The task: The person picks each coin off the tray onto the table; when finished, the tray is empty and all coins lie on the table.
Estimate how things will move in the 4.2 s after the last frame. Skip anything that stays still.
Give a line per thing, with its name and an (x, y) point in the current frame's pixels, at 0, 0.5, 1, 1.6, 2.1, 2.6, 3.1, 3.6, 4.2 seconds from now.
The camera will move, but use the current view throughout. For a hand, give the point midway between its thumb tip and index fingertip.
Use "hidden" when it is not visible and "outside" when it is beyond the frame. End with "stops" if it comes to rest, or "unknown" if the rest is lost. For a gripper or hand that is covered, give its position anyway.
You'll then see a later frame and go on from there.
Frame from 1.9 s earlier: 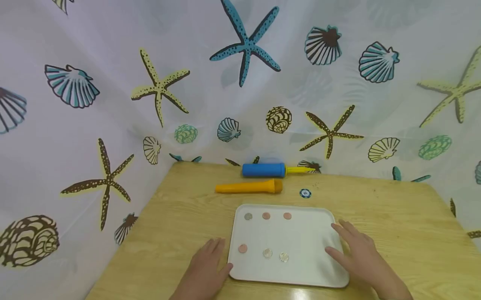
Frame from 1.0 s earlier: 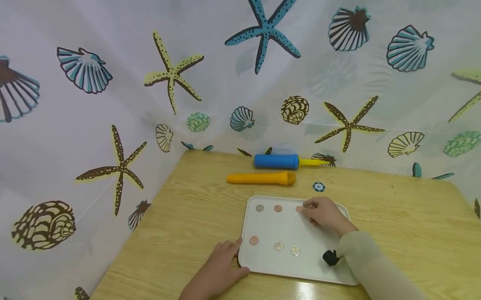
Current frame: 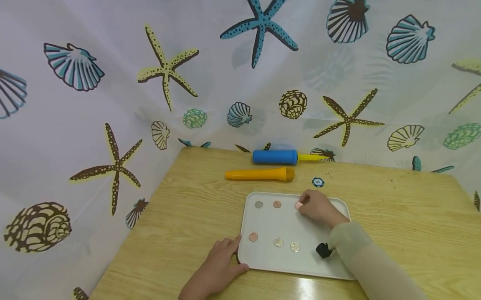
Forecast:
copper coin: (298, 205) (298, 205) (298, 205) (305, 202) (332, 198) (356, 204) (358, 209) stops
right hand: (280, 200) (278, 200) (279, 201) (286, 195) (310, 190) (331, 196) (334, 202) (321, 195) (274, 199)

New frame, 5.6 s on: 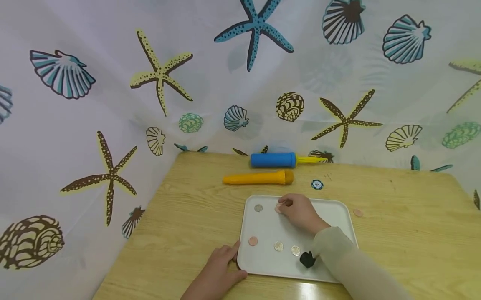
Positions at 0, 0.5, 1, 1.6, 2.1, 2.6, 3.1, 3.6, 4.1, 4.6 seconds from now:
copper coin: (278, 208) (292, 202) (312, 201) (340, 200) (360, 203) (369, 209) (373, 211) stops
right hand: (261, 200) (275, 197) (293, 194) (318, 194) (336, 193) (344, 199) (347, 203) (342, 201) (313, 202) (287, 201)

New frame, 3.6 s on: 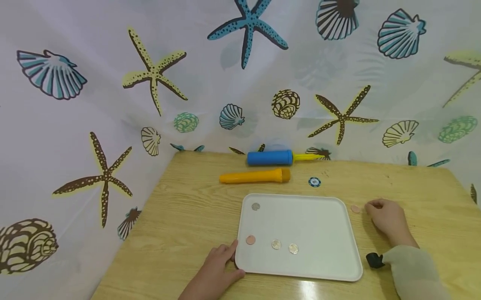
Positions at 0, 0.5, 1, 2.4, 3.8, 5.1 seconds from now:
dull silver coin: (256, 207) (256, 207) (256, 207) (256, 207) (261, 208) (293, 209)
right hand: (339, 198) (310, 200) (284, 200) (246, 201) (245, 201) (276, 202)

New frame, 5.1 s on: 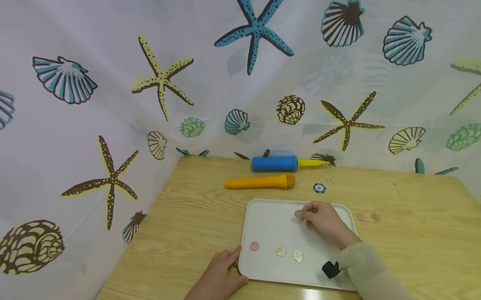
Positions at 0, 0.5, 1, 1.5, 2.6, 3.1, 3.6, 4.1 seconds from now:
dull silver coin: (298, 214) (307, 214) (321, 211) (346, 207) (389, 215) (391, 217) (391, 216) hidden
right hand: (280, 207) (289, 205) (300, 202) (324, 198) (363, 207) (366, 209) (365, 205) (336, 204)

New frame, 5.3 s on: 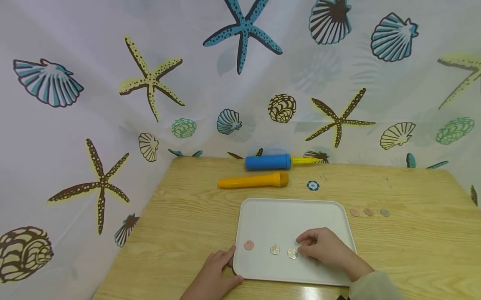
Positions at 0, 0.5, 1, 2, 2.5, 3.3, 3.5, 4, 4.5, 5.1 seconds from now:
shiny silver coin: (292, 253) (292, 253) (292, 253) (295, 252) (312, 247) (353, 239) (359, 240) stops
right hand: (279, 236) (277, 241) (275, 243) (278, 241) (291, 235) (326, 227) (334, 228) stops

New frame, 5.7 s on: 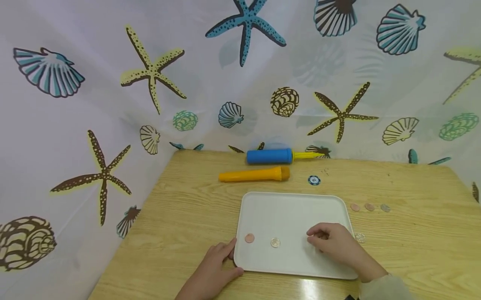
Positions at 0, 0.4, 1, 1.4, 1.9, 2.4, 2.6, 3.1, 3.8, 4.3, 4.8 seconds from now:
shiny silver coin: (275, 242) (275, 242) (276, 241) (277, 244) (279, 243) (288, 241) (297, 240) (318, 237) (342, 232) (367, 233) (373, 235)
right hand: (288, 229) (268, 229) (258, 232) (261, 235) (262, 234) (270, 231) (277, 230) (296, 227) (318, 222) (342, 221) (348, 224)

